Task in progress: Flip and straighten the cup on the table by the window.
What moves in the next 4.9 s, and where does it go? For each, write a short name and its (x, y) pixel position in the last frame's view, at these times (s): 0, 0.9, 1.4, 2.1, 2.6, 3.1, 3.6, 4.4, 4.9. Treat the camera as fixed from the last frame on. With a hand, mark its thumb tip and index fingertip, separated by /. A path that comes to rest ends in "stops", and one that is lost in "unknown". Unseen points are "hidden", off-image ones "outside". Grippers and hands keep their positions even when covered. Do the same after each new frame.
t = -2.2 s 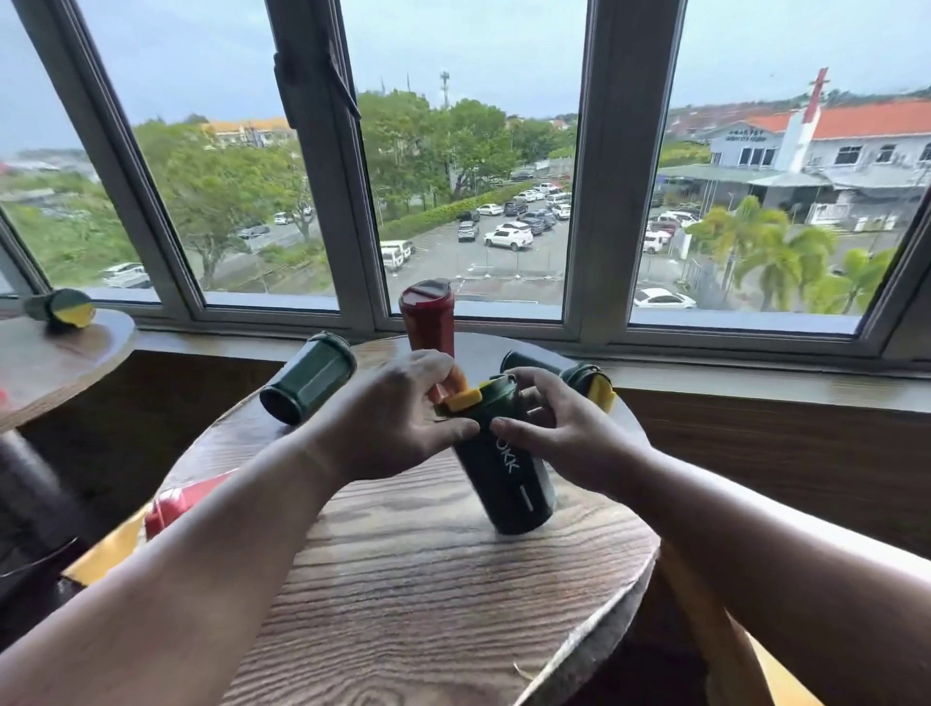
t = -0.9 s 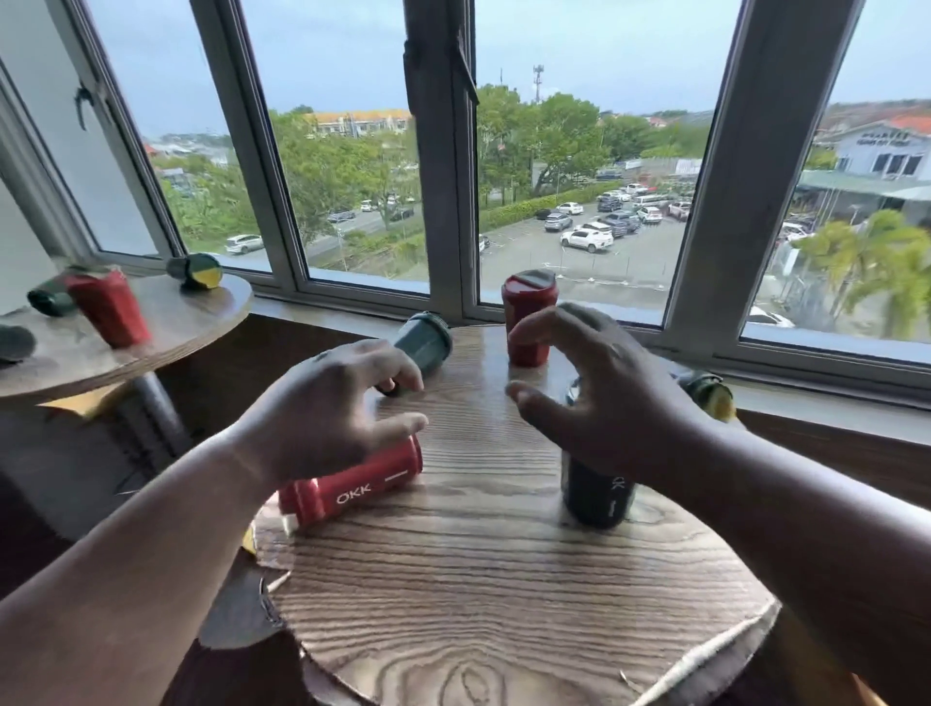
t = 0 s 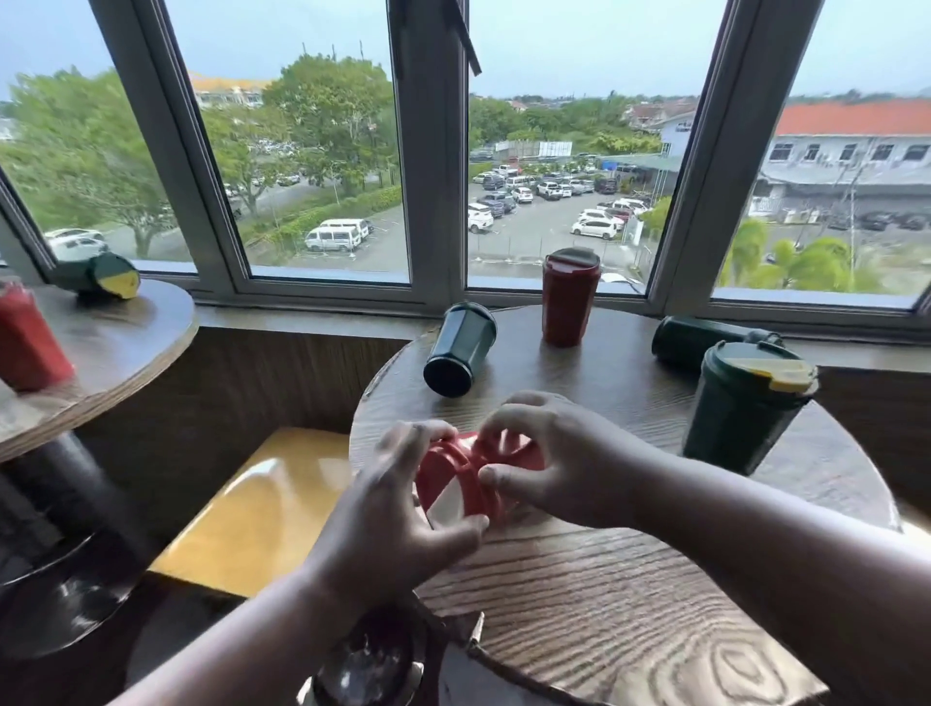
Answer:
red travel cup with white flap: (473, 475) (578, 440) (582, 438) (572, 428) stops
dark green travel cup with yellow flap: (460, 349) (460, 349) (460, 349) (460, 349) (465, 355) (459, 354) (455, 362) (476, 383) (476, 383)
dark green travel cup with yellow flap: (706, 342) (706, 342) (706, 342) (706, 342) (706, 342) (706, 342) (706, 342) (706, 342) (718, 361)
left hand: (483, 531)/(464, 442) (614, 427)/(593, 351) (615, 413)/(601, 347) (461, 307)/(445, 303) (477, 322)/(466, 310) (464, 355)/(446, 301) (445, 351)/(439, 307) (742, 316)/(753, 285) (729, 360)/(765, 325)
right hand: (476, 471)/(474, 450) (592, 391)/(588, 375) (595, 390)/(587, 371) (524, 309)/(523, 310) (476, 303)/(479, 322) (464, 317)/(482, 311) (458, 331)/(471, 316) (787, 307)/(795, 300) (763, 361)/(751, 345)

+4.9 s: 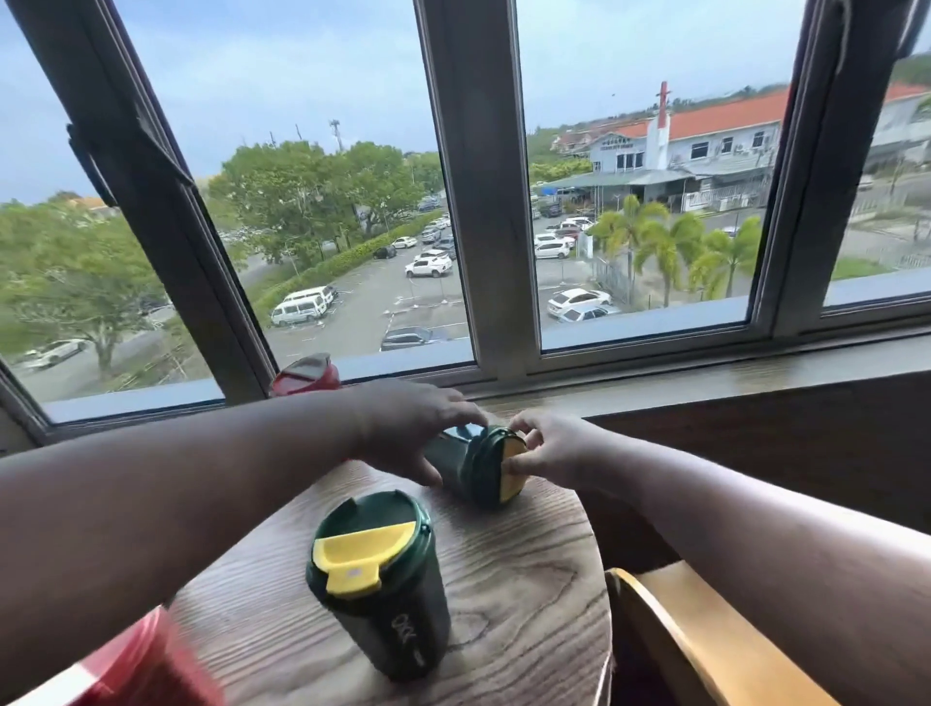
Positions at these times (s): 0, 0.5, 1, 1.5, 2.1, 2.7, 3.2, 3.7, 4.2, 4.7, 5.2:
dark green travel cup with yellow flap: (133, 581) (133, 581) (133, 581) (133, 581) (133, 581) (108, 561) (223, 518) (260, 507) (233, 521) (243, 522) (243, 522)
dark green travel cup with yellow flap: (476, 461) (470, 443) (420, 445) (402, 450) (402, 468) stops
red travel cup with grey flap: (307, 383) (307, 383) (307, 383) (307, 383) (307, 383) (307, 383) (307, 383) (307, 383) (307, 383) (303, 411) (294, 451)
left hand: (446, 479)/(493, 420) (456, 464)/(482, 398) (393, 440)/(408, 385) (378, 456)/(379, 399) (230, 467)/(230, 436) (53, 583)/(89, 480) (160, 543)/(200, 441) (195, 538)/(233, 442) (178, 485)/(211, 451) (296, 411)/(304, 356) (302, 441)/(284, 408)
right hand: (500, 464)/(503, 437) (470, 411)/(481, 414) (387, 387)/(428, 404) (364, 406)/(390, 402) (329, 409)/(344, 376) (92, 523)/(132, 498) (172, 478)/(208, 468) (217, 476)/(250, 453) (238, 434)/(257, 433) (316, 371)/(334, 378) (312, 405)/(340, 402)

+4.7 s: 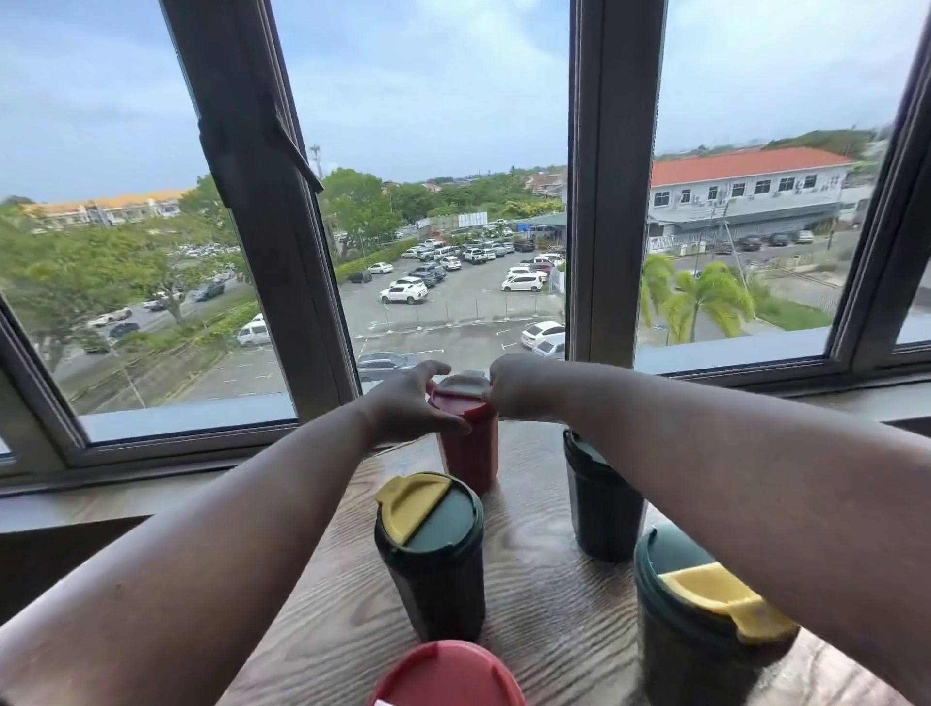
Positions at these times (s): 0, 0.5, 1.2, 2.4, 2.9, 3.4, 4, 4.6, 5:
dark green travel cup with yellow flap: (432, 555) (432, 555) (432, 555) (463, 559) (463, 548) stops
dark green travel cup with yellow flap: (604, 495) (604, 495) (604, 495) (604, 495) (606, 463) (608, 467) (600, 479) stops
red travel cup with grey flap: (467, 432) (497, 475) (508, 495) (527, 488) stops
left hand: (464, 432)/(454, 373) (517, 464)/(471, 428) (526, 491)/(476, 435) (503, 565)/(460, 469) (578, 478)/(549, 418) (642, 483)/(604, 407) (628, 521)/(598, 403) (625, 510)/(588, 400) (562, 682)/(494, 584)
right hand: (494, 389)/(502, 397) (508, 425)/(524, 423) (517, 448)/(524, 427) (561, 475)/(535, 419) (624, 469)/(588, 415) (618, 444)/(597, 414) (615, 461)/(606, 438) (608, 451)/(594, 425) (610, 574)/(584, 532)

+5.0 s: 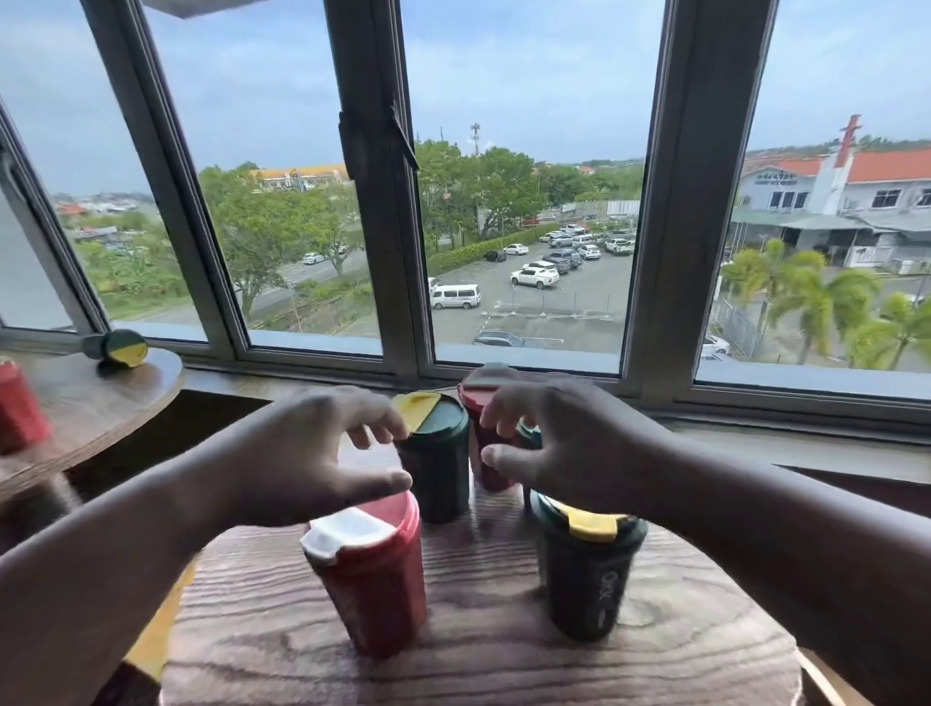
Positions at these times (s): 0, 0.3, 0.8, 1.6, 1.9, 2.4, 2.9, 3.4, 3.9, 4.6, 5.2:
dark green travel cup with yellow flap: (586, 560) (586, 560) (586, 560) (586, 560) (586, 560) (586, 560) (585, 545) (546, 536) (544, 529) stops
red travel cup with white flap: (371, 571) (376, 564) (428, 539) (439, 526) (432, 526) (434, 562) (434, 562) (434, 562) (434, 562) (434, 562) (431, 523)
left hand: (411, 487)/(412, 442) (350, 599)/(376, 460) (387, 556)/(418, 450) (394, 534)/(422, 442) (395, 529)/(423, 425) (500, 507)/(530, 436) (594, 560)/(621, 446) (575, 546)/(568, 425) (581, 533)/(557, 429) (536, 485)/(503, 409) (463, 542)/(451, 426)
right hand: (478, 450)/(484, 430) (387, 537)/(394, 486) (413, 531)/(427, 473) (428, 508)/(447, 474) (426, 502)/(449, 452) (573, 518)/(624, 455) (615, 553)/(611, 489) (588, 520)/(574, 459) (595, 510)/(580, 462) (597, 499)/(578, 458) (519, 537)/(542, 420)

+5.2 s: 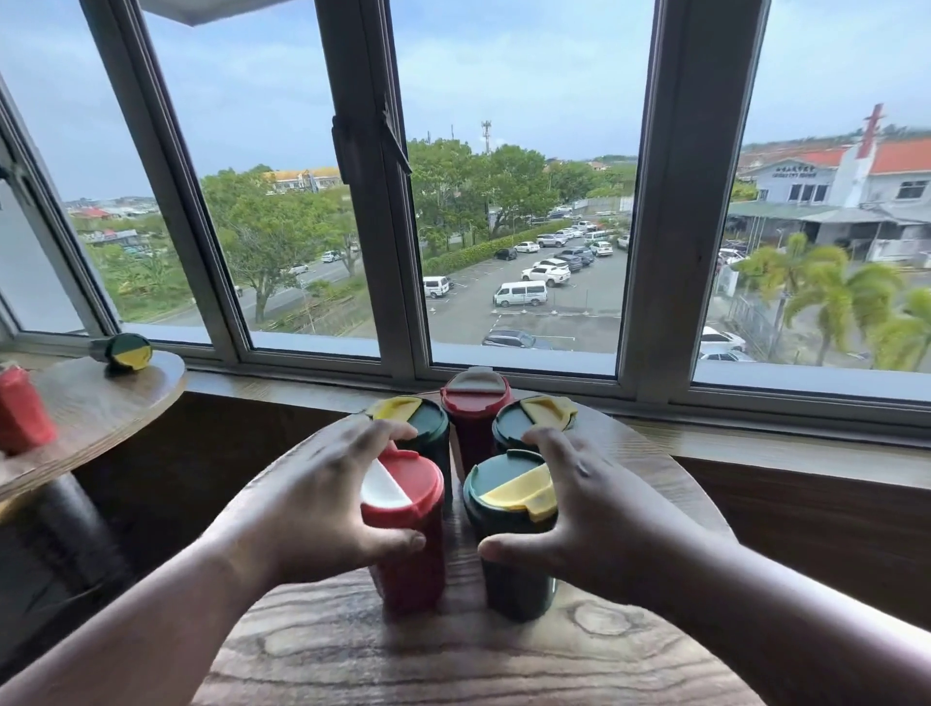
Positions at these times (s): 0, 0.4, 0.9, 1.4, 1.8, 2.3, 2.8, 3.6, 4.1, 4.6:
red travel cup with white flap: (406, 530) (425, 526) (425, 526) (428, 529) (418, 529) (418, 529) (418, 529) (418, 529) (418, 529) (428, 529)
dark green travel cup with yellow flap: (413, 432) (413, 432) (413, 432) (413, 432) (413, 432) (416, 426) (418, 424) (415, 427) (411, 426) (404, 410)
left hand: (428, 551)/(421, 433) (450, 529)/(433, 420) (445, 534)/(431, 424) (452, 546)/(434, 426) (426, 420)/(416, 378) (446, 440)/(423, 399) (449, 438)/(426, 396) (440, 438)/(417, 398) (442, 434)/(416, 381) (417, 565)/(477, 436)
right hand: (479, 547)/(512, 428) (473, 538)/(510, 433) (473, 538)/(511, 438) (472, 545)/(507, 432) (506, 414)/(525, 400) (454, 420)/(483, 386) (456, 425)/(475, 387) (549, 400)/(542, 404) (551, 394)/(549, 385) (517, 563)/(472, 444)

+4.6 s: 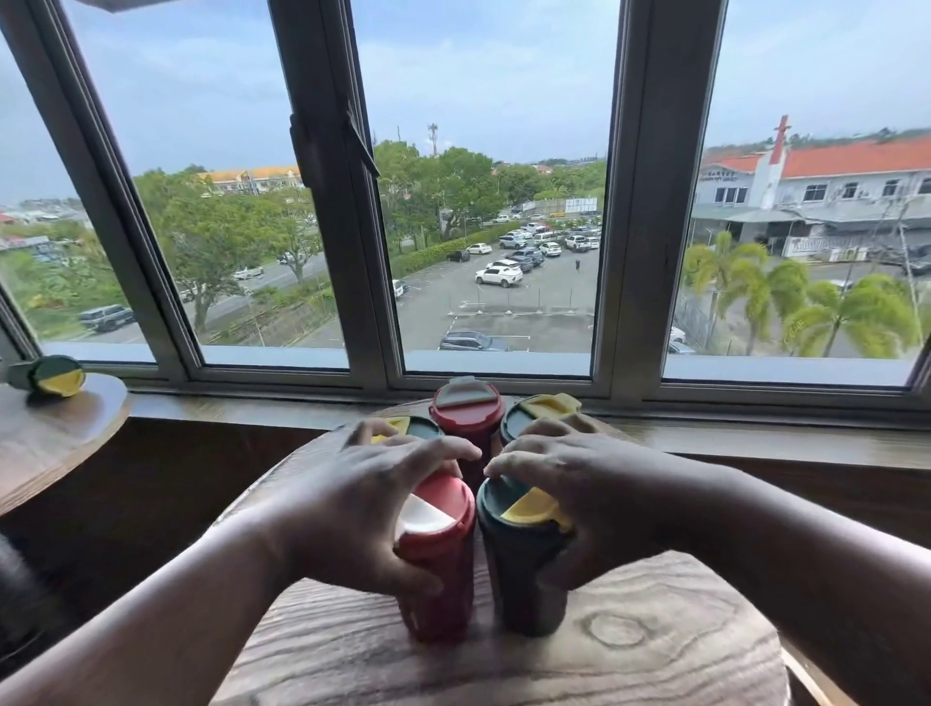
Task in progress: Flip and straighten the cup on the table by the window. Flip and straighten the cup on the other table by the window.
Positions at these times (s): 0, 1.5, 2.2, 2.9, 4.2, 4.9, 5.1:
red travel cup with white flap: (435, 555) (280, 661) hidden hidden hidden hidden hidden
left hand: (435, 598)/(487, 454) outside outside outside outside outside outside
right hand: (541, 585)/(480, 462) outside/(1, 469) outside outside outside outside outside

